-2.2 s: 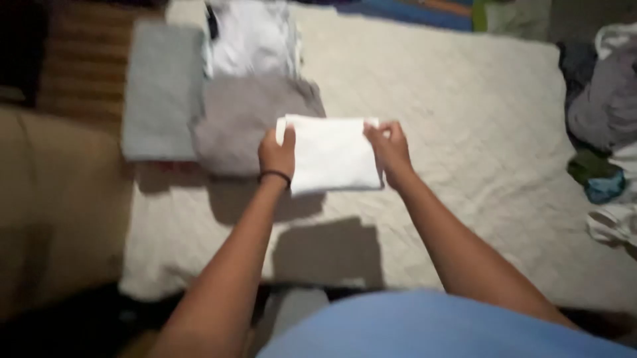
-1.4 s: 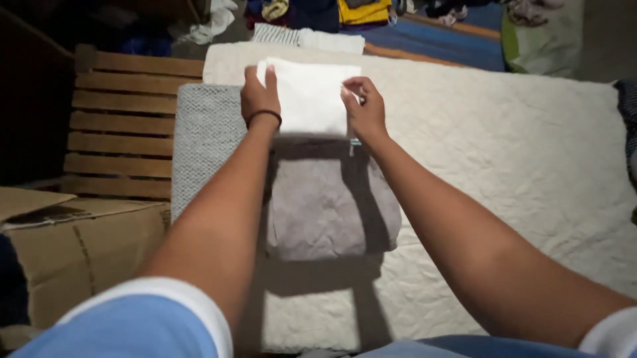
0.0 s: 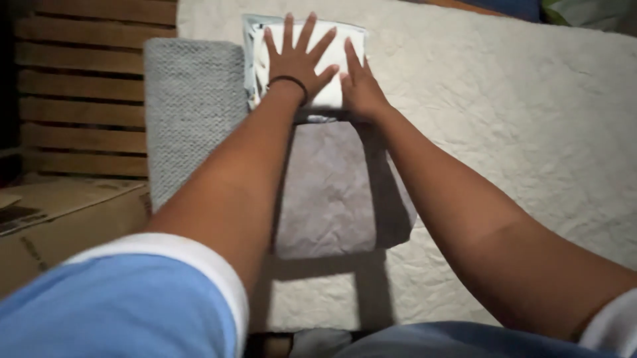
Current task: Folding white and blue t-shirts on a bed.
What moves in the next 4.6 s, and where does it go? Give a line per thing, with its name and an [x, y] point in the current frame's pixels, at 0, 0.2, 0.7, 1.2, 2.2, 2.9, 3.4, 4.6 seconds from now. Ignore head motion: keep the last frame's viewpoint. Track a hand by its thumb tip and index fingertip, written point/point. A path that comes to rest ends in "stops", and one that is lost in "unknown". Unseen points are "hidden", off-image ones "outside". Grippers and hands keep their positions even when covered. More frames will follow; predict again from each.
left hand: [336, 69]/[333, 29] [338, 68]/[334, 28] [334, 72]/[331, 33] [349, 112]/[341, 69] [530, 277]/[521, 242] [606, 267]/[601, 232] [631, 258]/[619, 227] outside
right hand: [342, 76]/[349, 38] [342, 73]/[347, 37] [339, 79]/[345, 41] [376, 175]/[396, 133] [583, 310]/[603, 276] outside outside outside

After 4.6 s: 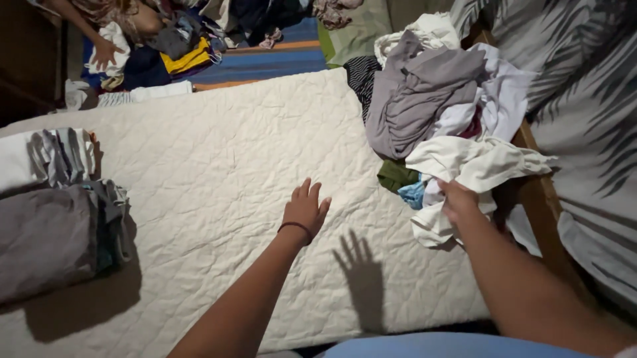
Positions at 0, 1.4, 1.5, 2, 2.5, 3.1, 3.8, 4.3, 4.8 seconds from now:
white Oregon logo t-shirt: [466, 177] [180, 267] [165, 267] [179, 260] [211, 280] [182, 270] [157, 274] [195, 273] [133, 182]
left hand: [329, 201]/[318, 184] [166, 239]/[168, 230] [137, 236]/[138, 230] [102, 246]/[104, 236] [129, 294]/[125, 258] [81, 277]/[92, 264] [62, 276]/[57, 254] [112, 264]/[117, 257] [2, 150]/[6, 145]
right hand: [437, 185]/[446, 182] [181, 237]/[163, 205] [193, 243]/[178, 199] [264, 213]/[269, 203] [280, 257]/[281, 244] [286, 237]/[289, 224] [261, 254]/[265, 243] [274, 263]/[281, 249] [264, 156]/[248, 131]

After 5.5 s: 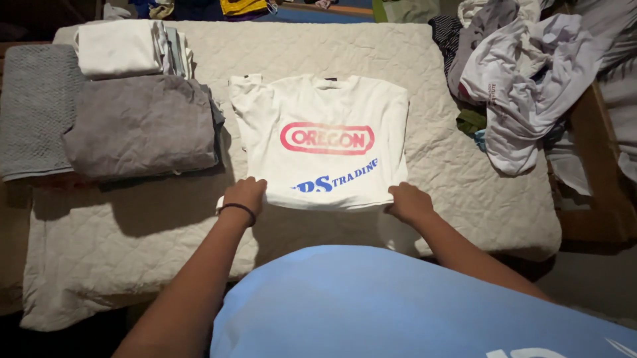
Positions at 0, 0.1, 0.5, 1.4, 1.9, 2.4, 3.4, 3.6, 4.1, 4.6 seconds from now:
white Oregon logo t-shirt: [323, 142] [324, 142] [326, 144] [334, 137] [356, 128] [367, 146] [362, 35] [357, 113] [333, 166] [343, 51]
left hand: [259, 193]/[262, 189] [266, 192]/[270, 189] [322, 197]/[322, 179] [318, 184]/[316, 171] [264, 187]/[263, 182] [265, 157]/[264, 159] [201, 32]/[186, 6] [219, 139]/[210, 116] [240, 241]/[239, 241] [215, 32]/[213, 23]
right hand: [387, 211]/[390, 198] [385, 220]/[391, 204] [332, 205]/[331, 192] [383, 131]/[363, 129] [459, 120]/[443, 106] [535, 154]/[518, 133] [614, 43]/[586, 6] [505, 144]/[488, 127] [439, 218]/[443, 221] [540, 61]/[525, 44]

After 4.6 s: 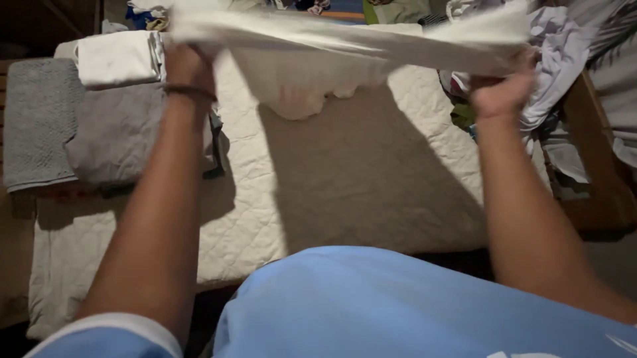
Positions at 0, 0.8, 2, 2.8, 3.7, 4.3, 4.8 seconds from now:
white Oregon logo t-shirt: [333, 55] [321, 159] [322, 154] [306, 144] [315, 132] [312, 151] [309, 150]
left hand: [205, 42]/[203, 33] [236, 257]/[245, 240] [257, 179]/[254, 182] [234, 97]/[213, 107] [195, 95]/[199, 89] [220, 109]/[216, 104] [272, 141]/[264, 127]
right hand: [526, 58]/[511, 41] [450, 211]/[445, 214] [394, 189]/[397, 194] [384, 82]/[381, 97] [451, 92]/[448, 81] [345, 131]/[338, 127] [355, 149]/[355, 151]

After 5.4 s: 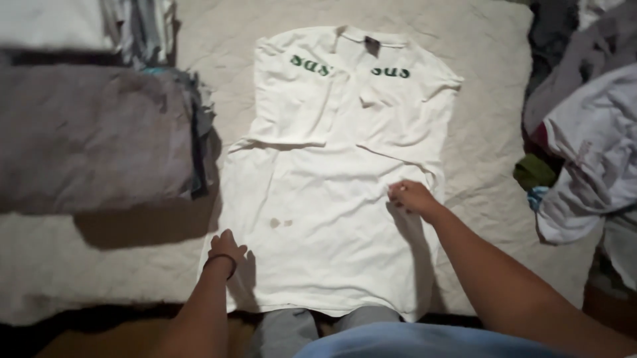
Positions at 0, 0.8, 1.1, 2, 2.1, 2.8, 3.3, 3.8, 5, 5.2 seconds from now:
white Oregon logo t-shirt: [336, 174] [308, 184] [302, 180] [343, 165] [343, 164] [354, 178] [354, 182] [368, 178] [358, 193] [352, 182]
left hand: [245, 248]/[229, 234] [205, 281]/[199, 277] [200, 289]/[198, 287] [337, 320]/[334, 320] [341, 330]/[338, 326] [321, 329]/[323, 312] [295, 290]/[291, 291] [380, 99]/[374, 99] unknown
right hand: [391, 192]/[390, 192] [259, 72]/[234, 56] [251, 65]/[240, 61] [346, 41]/[335, 24] [347, 41]/[342, 30] [345, 256]/[343, 255] [372, 254]/[386, 258] [423, 175]/[445, 166] [417, 288]/[421, 278] [396, 290]/[400, 280]

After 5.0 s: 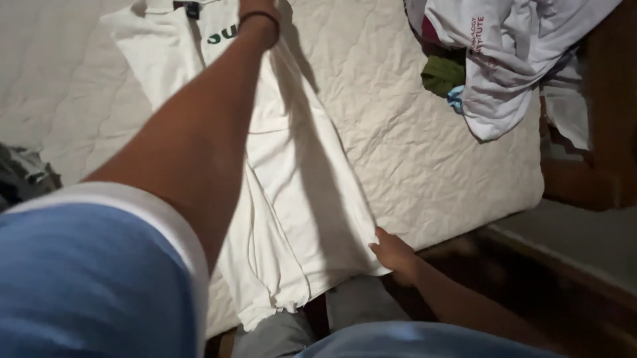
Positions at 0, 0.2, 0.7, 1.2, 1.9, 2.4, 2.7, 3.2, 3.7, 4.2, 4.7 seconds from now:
white Oregon logo t-shirt: [279, 169] [263, 162] [256, 159] [256, 169] [253, 170] [250, 170] [249, 162] [249, 168] [254, 170] [252, 173] [257, 187]
right hand: [371, 244]/[375, 231] [346, 258]/[348, 244] [300, 280]/[303, 256] [287, 289]/[293, 284] [320, 276]/[319, 255] [317, 286]/[318, 261] [315, 292]/[308, 272] [320, 283]/[322, 269] [318, 286]/[315, 273] [317, 288]/[308, 273] [337, 324]/[327, 316]

